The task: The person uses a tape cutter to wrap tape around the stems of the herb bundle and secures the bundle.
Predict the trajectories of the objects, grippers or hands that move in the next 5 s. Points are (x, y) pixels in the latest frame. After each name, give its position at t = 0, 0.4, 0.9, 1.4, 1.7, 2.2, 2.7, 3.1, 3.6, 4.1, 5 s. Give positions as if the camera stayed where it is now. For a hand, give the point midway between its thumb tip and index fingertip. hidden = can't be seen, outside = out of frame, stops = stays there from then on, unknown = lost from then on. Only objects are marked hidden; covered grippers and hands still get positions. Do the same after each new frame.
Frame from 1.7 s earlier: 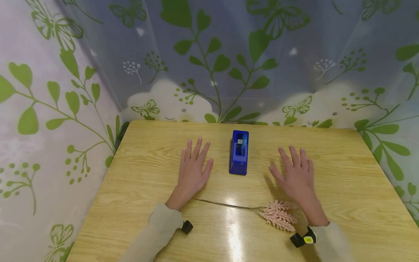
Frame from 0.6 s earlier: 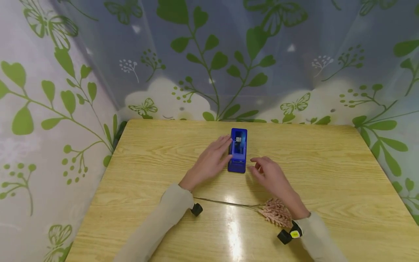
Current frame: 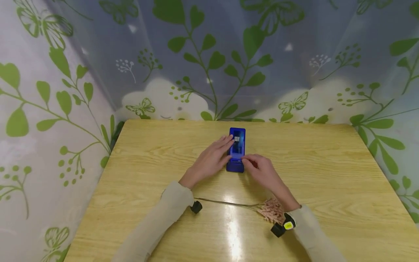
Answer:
strip of clear tape: (237, 155) (237, 155) (237, 155) (237, 156) (237, 156) (237, 155) (237, 156) (237, 157) (237, 160) (237, 167) (237, 180)
right hand: (240, 157) (239, 157) (237, 157) (238, 157) (238, 156) (238, 155) (237, 155) (238, 159) (237, 166) (236, 177) (237, 200)

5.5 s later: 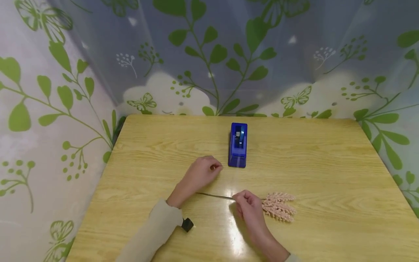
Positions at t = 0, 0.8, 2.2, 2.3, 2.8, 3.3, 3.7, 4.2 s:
pink herb bundle with thin stems: (270, 205) (274, 206) (276, 201) (279, 203) (282, 204) stops
left hand: (222, 167) (226, 196) (234, 191) (235, 192) (236, 194) stops

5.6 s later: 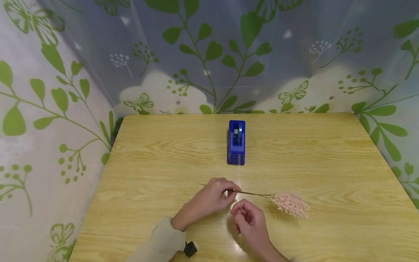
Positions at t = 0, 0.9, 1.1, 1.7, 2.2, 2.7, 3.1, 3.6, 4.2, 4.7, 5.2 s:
pink herb bundle with thin stems: (278, 199) (277, 208) (279, 208) (301, 199) (297, 196) (299, 194) (301, 199) (291, 194) (281, 211) stops
right hand: (233, 205) (244, 195) (244, 196) (244, 195) (242, 192) (241, 193) (242, 194) (246, 195) (242, 194) (242, 196) (245, 195)

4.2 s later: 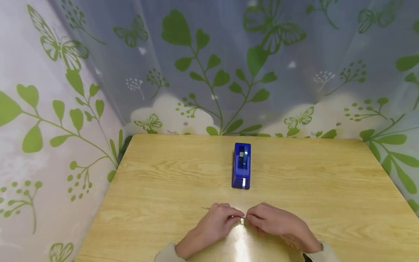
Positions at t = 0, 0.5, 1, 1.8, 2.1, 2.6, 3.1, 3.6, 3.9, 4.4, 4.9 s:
pink herb bundle with thin stems: (288, 239) (286, 239) (286, 237) (305, 222) (305, 223) (297, 214) (295, 210) (293, 209) (292, 208) (297, 212) (283, 229)

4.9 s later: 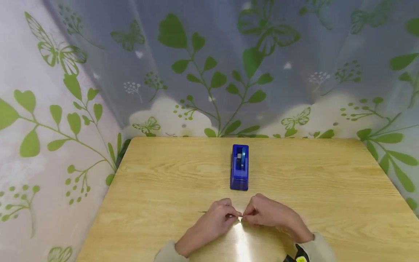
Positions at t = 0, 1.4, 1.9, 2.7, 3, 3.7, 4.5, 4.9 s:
pink herb bundle with thin stems: (282, 229) (281, 231) (282, 230) (297, 213) (292, 207) (295, 211) (296, 215) (298, 217)
right hand: (245, 216) (248, 214) (242, 214) (242, 212) (244, 213) (240, 211) stops

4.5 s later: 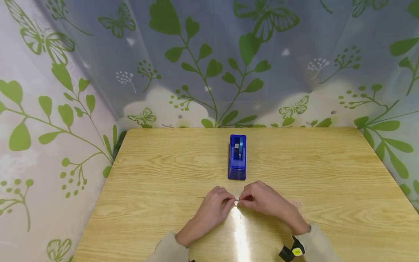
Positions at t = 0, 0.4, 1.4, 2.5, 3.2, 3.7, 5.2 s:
pink herb bundle with thin stems: (293, 205) (295, 206) (289, 195) (290, 198) (293, 202) (292, 202) (285, 193)

